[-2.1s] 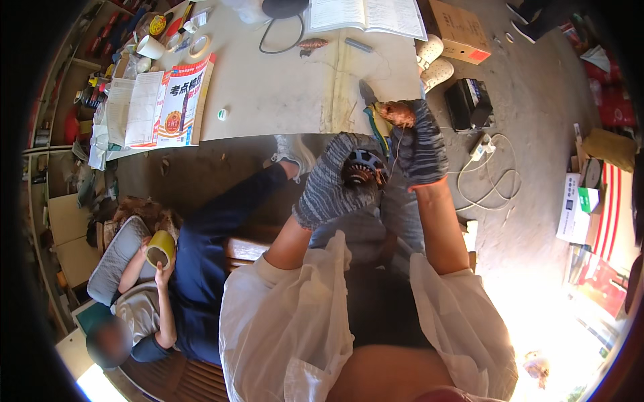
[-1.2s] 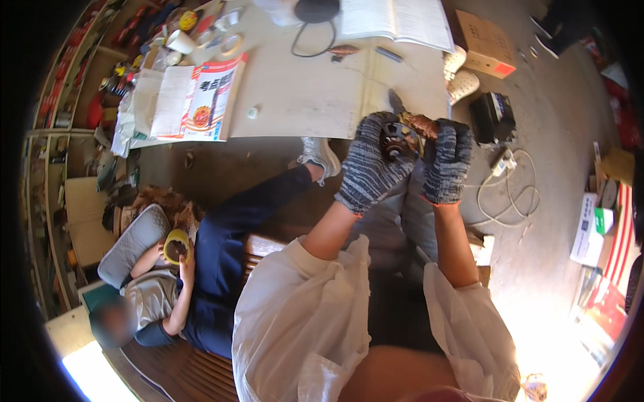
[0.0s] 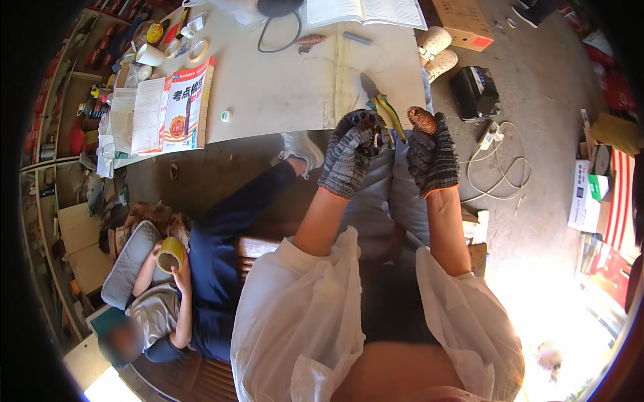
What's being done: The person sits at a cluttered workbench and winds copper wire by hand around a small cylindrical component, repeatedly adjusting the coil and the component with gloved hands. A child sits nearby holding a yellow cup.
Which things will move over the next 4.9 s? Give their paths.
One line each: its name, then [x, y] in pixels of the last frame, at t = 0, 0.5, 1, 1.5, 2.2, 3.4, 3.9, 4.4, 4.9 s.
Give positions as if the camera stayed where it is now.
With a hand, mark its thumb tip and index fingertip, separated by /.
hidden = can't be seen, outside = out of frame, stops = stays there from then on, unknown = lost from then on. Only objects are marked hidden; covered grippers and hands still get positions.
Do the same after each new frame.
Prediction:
small metal motor rotor: [370, 133] [377, 133] [374, 141] [374, 138] [382, 136] [357, 136] [382, 153] [365, 131] [376, 155]
copper wire bundle: [422, 121] [397, 159] [394, 120] [401, 112] [411, 134] [401, 127] [433, 106] [420, 192] [415, 115]
left hand: [365, 130]/[366, 115] [377, 137]/[376, 112] [383, 151]/[367, 119] [390, 154]/[373, 99] [373, 123]/[371, 110] [371, 141]/[350, 110] [388, 166]/[379, 126] [369, 134]/[352, 112] [396, 165]/[369, 129]
right hand: [438, 115]/[420, 118] [408, 150]/[402, 139] [406, 121]/[410, 112] [411, 120]/[417, 105] [426, 112]/[411, 114] [415, 126]/[417, 122] [444, 103]/[435, 116] [432, 155]/[415, 150] [420, 122]/[427, 108]

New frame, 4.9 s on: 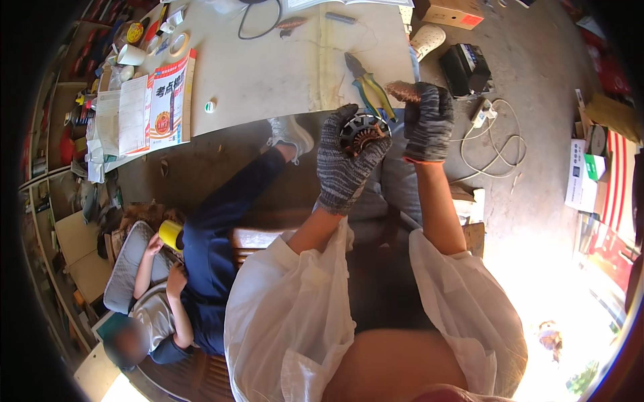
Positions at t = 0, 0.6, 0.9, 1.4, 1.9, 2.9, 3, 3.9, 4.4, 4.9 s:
small metal motor rotor: [363, 136] [376, 146] [358, 118] [362, 117] [364, 129] [361, 118] [365, 123] [383, 147] [385, 149] [389, 143]
copper wire bundle: [404, 92] [429, 88] [402, 175] [393, 100] [421, 91] [396, 105] [393, 104] [413, 101] [411, 117] [436, 109]
left hand: [385, 144]/[355, 108] [389, 156]/[373, 109] [357, 115]/[345, 96] [363, 113]/[351, 97] [376, 134]/[356, 96] [379, 125]/[353, 103] [385, 131]/[359, 109] [384, 162]/[385, 121] [369, 125]/[389, 119] [376, 130]/[397, 120]
right hand: [409, 99]/[416, 85] [444, 92]/[439, 98] [413, 145]/[403, 142] [391, 104]/[396, 93] [431, 89]/[420, 90] [394, 117]/[399, 107] [397, 117]/[404, 106] [424, 101]/[417, 112] [409, 111]/[410, 98] [443, 103]/[434, 102]

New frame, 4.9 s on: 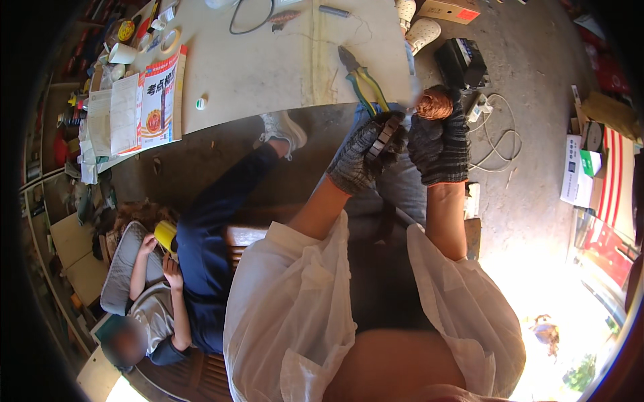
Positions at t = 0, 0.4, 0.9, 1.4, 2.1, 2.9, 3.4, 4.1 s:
small metal motor rotor: [384, 139] [383, 123] [382, 128] [365, 140] [366, 142] [361, 127] [357, 132] [323, 107]
copper wire bundle: [433, 105] [442, 101] [446, 94] [436, 145] [388, 107] [397, 112] [402, 152] [383, 110]
left hand: [371, 125]/[392, 115] [403, 136]/[389, 98] [396, 141]/[384, 105] [368, 157]/[374, 117] [376, 163]/[371, 118] [366, 133]/[355, 104] [368, 148]/[362, 108] [348, 114]/[318, 91]
right hand: [440, 99]/[431, 97] [460, 98]/[449, 102] [464, 88]/[448, 97] [437, 130]/[425, 128] [401, 103]/[399, 97] [411, 96]/[397, 108] [405, 141]/[399, 122] [402, 105]/[404, 101]

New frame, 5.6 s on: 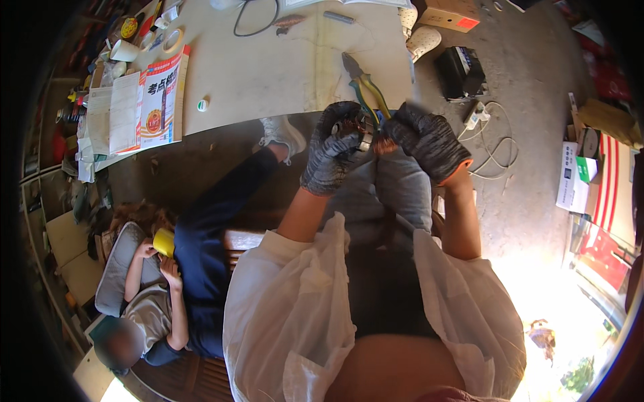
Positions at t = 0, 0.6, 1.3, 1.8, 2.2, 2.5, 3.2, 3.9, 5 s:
small metal motor rotor: [354, 134] [365, 139] [381, 143] [379, 157] [381, 153] [383, 147] [378, 136] [369, 133] [366, 141]
copper wire bundle: [385, 145] [368, 110] [422, 106] [415, 103] [428, 107] [419, 117] [424, 120] [456, 105] [496, 88]
left hand: [354, 135]/[356, 107] [386, 147]/[354, 118] [398, 158]/[383, 118] [393, 174]/[385, 130] [397, 175]/[389, 128] [394, 172]/[389, 122] [381, 148]/[382, 120] [368, 132]/[372, 115] [372, 146]/[370, 126]
right hand: [393, 131]/[394, 121] [388, 107]/[368, 103] [419, 110]/[419, 104] [427, 104]/[421, 109] [436, 103]/[428, 112] [436, 101]/[415, 104] [443, 105]/[427, 101] [462, 103]/[455, 112] [492, 90]/[495, 104]

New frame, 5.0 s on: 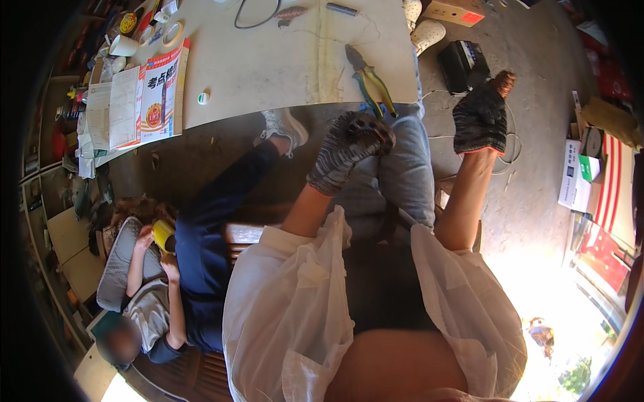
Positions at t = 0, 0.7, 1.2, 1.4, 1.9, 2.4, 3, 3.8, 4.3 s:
small metal motor rotor: [369, 135] [381, 127] [379, 129] [383, 146] [380, 115] [386, 103] [328, 71] hidden hidden
copper wire bundle: [502, 83] [474, 168] [511, 140] [524, 68] [564, 117] [515, 153] [422, 69] [392, 75] [395, 80]
left hand: [376, 140]/[374, 119] [365, 108]/[382, 107] [377, 124]/[381, 120] [389, 147]/[390, 139] [373, 103]/[378, 101] [386, 94]/[382, 86] [326, 64]/[314, 51] [357, 63]/[371, 47] [373, 80]/[374, 57]
right hand: [498, 85]/[501, 100] [479, 112]/[462, 133] [493, 105]/[492, 125] [517, 72]/[514, 88] [550, 123]/[538, 138] [505, 144]/[495, 165] [443, 69]/[429, 68] [416, 66]/[403, 60] [411, 73]/[391, 65]

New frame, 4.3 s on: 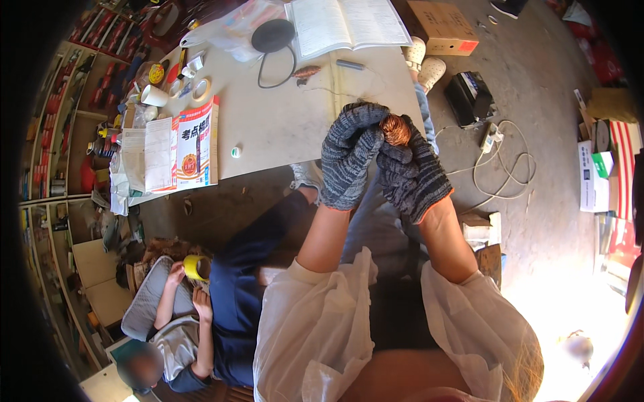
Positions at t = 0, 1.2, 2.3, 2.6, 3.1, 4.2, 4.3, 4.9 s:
copper wire bundle: [395, 131] [385, 144] [373, 141] [367, 140] [369, 151] [384, 128] [384, 128] [366, 118]
left hand: [378, 134]/[376, 114] [385, 158]/[390, 126] [373, 158]/[365, 124] [370, 153]/[360, 124] [373, 161]/[372, 131] [369, 138]/[371, 114] [369, 137]/[372, 114] [366, 144]/[371, 97]
right hand: [409, 121]/[391, 118] [401, 130]/[389, 136] [399, 130]/[389, 118] [398, 127]/[390, 117] [387, 117]/[383, 102] [403, 131]/[400, 107] [404, 132]/[402, 109] [385, 119]/[381, 100]

